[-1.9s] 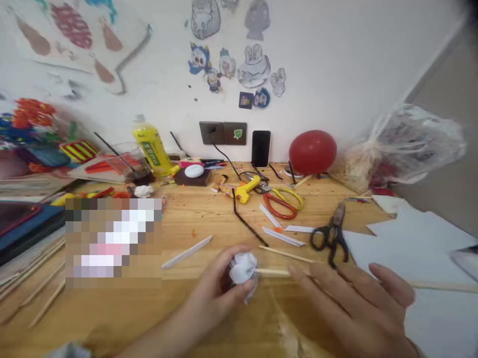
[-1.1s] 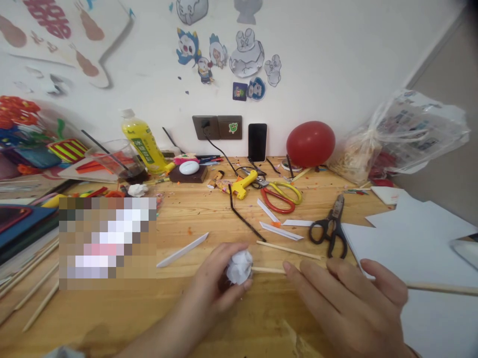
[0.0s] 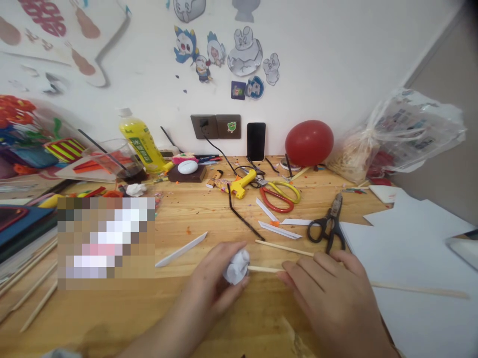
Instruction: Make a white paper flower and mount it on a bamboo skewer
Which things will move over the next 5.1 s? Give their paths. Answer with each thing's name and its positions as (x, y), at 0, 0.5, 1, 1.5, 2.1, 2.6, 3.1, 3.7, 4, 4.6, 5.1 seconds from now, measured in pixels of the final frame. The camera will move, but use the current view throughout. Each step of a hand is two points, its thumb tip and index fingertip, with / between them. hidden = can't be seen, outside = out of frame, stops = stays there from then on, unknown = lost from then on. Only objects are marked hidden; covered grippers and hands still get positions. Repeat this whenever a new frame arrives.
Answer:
white paper flower: (237, 266) (230, 262) hidden hidden hidden hidden (183, 205) (172, 236) stops
long bamboo skewer: (351, 281) (310, 274) (297, 249) (270, 236) (355, 227) hidden (434, 290) (256, 268) (237, 272) (221, 275) (195, 285)
black-handled scissors: (330, 222) (330, 222) (330, 222) (330, 222) (330, 222) (330, 222) (330, 222) (330, 222) (330, 222) (336, 221) (298, 184)
left hand: (243, 276)/(251, 248) (237, 290)/(218, 230) unknown
right hand: (286, 269)/(286, 277) (283, 264)/(285, 285) (294, 240)/(280, 247) (266, 208)/(242, 226) (281, 183)/(261, 207) unknown

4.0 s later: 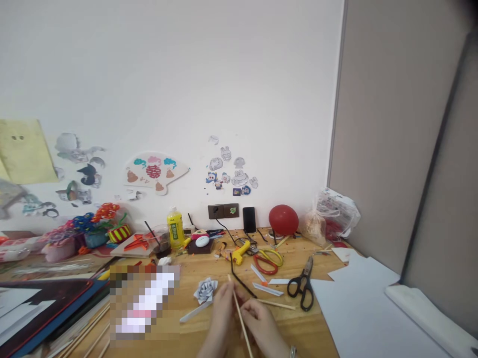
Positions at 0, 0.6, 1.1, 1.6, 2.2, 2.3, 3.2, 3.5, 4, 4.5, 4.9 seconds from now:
long bamboo skewer: (240, 318) (229, 326) (220, 305) (231, 229) (226, 228) (226, 228) (226, 228) hidden hidden hidden hidden
black-handled scissors: (304, 281) (305, 276) (268, 248) (246, 240) (244, 236) (244, 236) (243, 236) (243, 237) (241, 239) stops
left hand: (237, 279)/(236, 288) (229, 276)/(231, 281) (227, 262)/(233, 257) (232, 235)/(237, 235) (227, 232)/(222, 254) (227, 232)/(221, 255) (225, 234)/(227, 252) (227, 232)/(223, 250) (226, 231)/(224, 244) (224, 234)/(226, 251) (225, 232)/(219, 254)
right hand: (237, 304)/(242, 316) (292, 279)/(295, 280) (283, 260)/(279, 240) (264, 260)/(257, 232) (267, 255)/(260, 227) (268, 255)/(261, 227) (267, 257)/(259, 226) (268, 258)/(259, 228) (269, 258)/(258, 230) stops

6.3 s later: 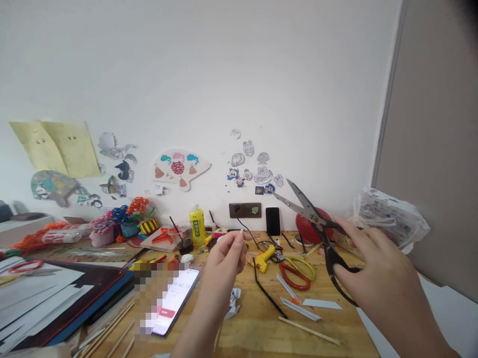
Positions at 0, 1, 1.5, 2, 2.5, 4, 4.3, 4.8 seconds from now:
black-handled scissors: (323, 228) (282, 255) (283, 257) (284, 253) (285, 253) (290, 257) (292, 258) (293, 253)
left hand: (245, 234)/(251, 241) (253, 245)/(244, 271) (254, 243)/(243, 273) (257, 242)/(245, 266) (259, 240)/(248, 262) (258, 244)/(248, 266) (264, 244)/(265, 262) (262, 241)/(267, 253)
right hand: (344, 255)/(336, 219) (312, 282)/(295, 241) (315, 283)/(299, 245) (318, 270)/(302, 241) (311, 265)/(300, 242) (316, 268)/(303, 248) (317, 270)/(306, 253) (310, 266)/(303, 251)

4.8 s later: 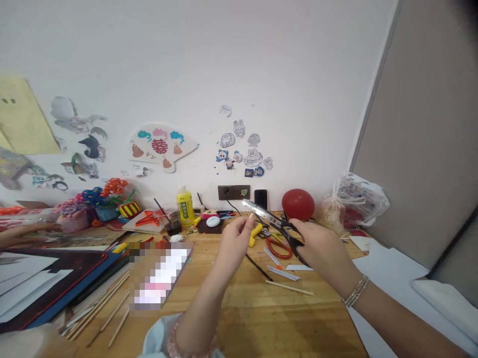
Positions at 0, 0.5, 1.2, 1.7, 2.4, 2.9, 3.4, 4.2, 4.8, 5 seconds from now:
long bamboo skewer: hidden (239, 282) (236, 292) (236, 298) (244, 312) (161, 310) (123, 291) (188, 278) (234, 235) (236, 234)
black-handled scissors: (281, 227) (280, 226) (282, 226) (282, 229) (286, 248) (292, 259) (297, 259) (299, 257) (296, 257) (294, 258)
bunch of thin translucent sticks: (70, 241) (70, 241) (70, 241) (70, 241) (70, 241) (70, 241) (76, 252) (182, 233) (251, 266) (253, 266)
left hand: (254, 217)/(258, 228) (253, 216)/(255, 234) (261, 216)/(264, 234) (265, 216)/(261, 238) (266, 232)/(265, 252) (209, 252)/(200, 253) (142, 245)/(104, 240) (193, 223)/(197, 220) (243, 241)/(241, 240) (250, 245)/(248, 246)
right hand: (295, 237)/(290, 225) (295, 238)/(291, 217) (299, 236)/(293, 215) (304, 240)/(297, 222) (298, 256)/(294, 241) (294, 264)/(292, 258) (295, 266)/(294, 258) (299, 264)/(297, 256) (301, 265)/(296, 254) (298, 268)/(294, 253)

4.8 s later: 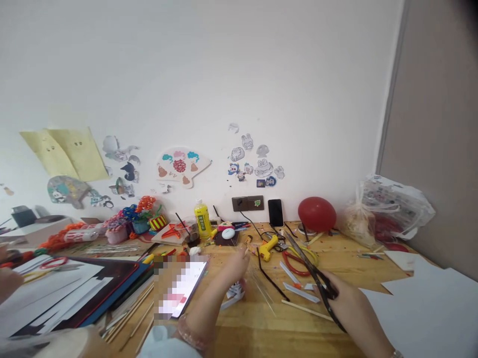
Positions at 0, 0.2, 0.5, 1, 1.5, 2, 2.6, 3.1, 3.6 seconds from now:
long bamboo skewer: (247, 249) (248, 247) (266, 321) (265, 328) (260, 330) (255, 334) hidden hidden hidden
black-handled scissors: (315, 274) (312, 276) (296, 284) (295, 284) (298, 288) stops
bunch of thin translucent sticks: (258, 284) (258, 285) (252, 273) stops
left hand: (256, 255)/(254, 253) (263, 259)/(260, 260) (286, 290)/(283, 288) (283, 277)/(281, 292) (282, 278)/(273, 289) (282, 277)/(275, 279) (276, 272)/(268, 282) (277, 276)/(269, 284) (275, 272)/(267, 283)
right hand: (321, 285)/(315, 271) (317, 289)/(312, 271) (315, 302)/(304, 276) (315, 305)/(301, 271) (321, 306)/(306, 277) (317, 301)/(306, 269) (331, 311)/(309, 278) stops

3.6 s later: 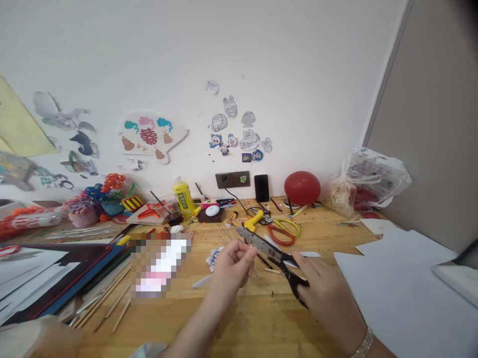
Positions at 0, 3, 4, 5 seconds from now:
white paper flower: (214, 260) (168, 224) (199, 255) (199, 255)
long bamboo skewer: hidden (181, 286) (168, 297) (250, 247)
left hand: (257, 246)/(248, 256) (171, 229)/(172, 232) (198, 235)/(198, 239) (253, 247)/(249, 266)

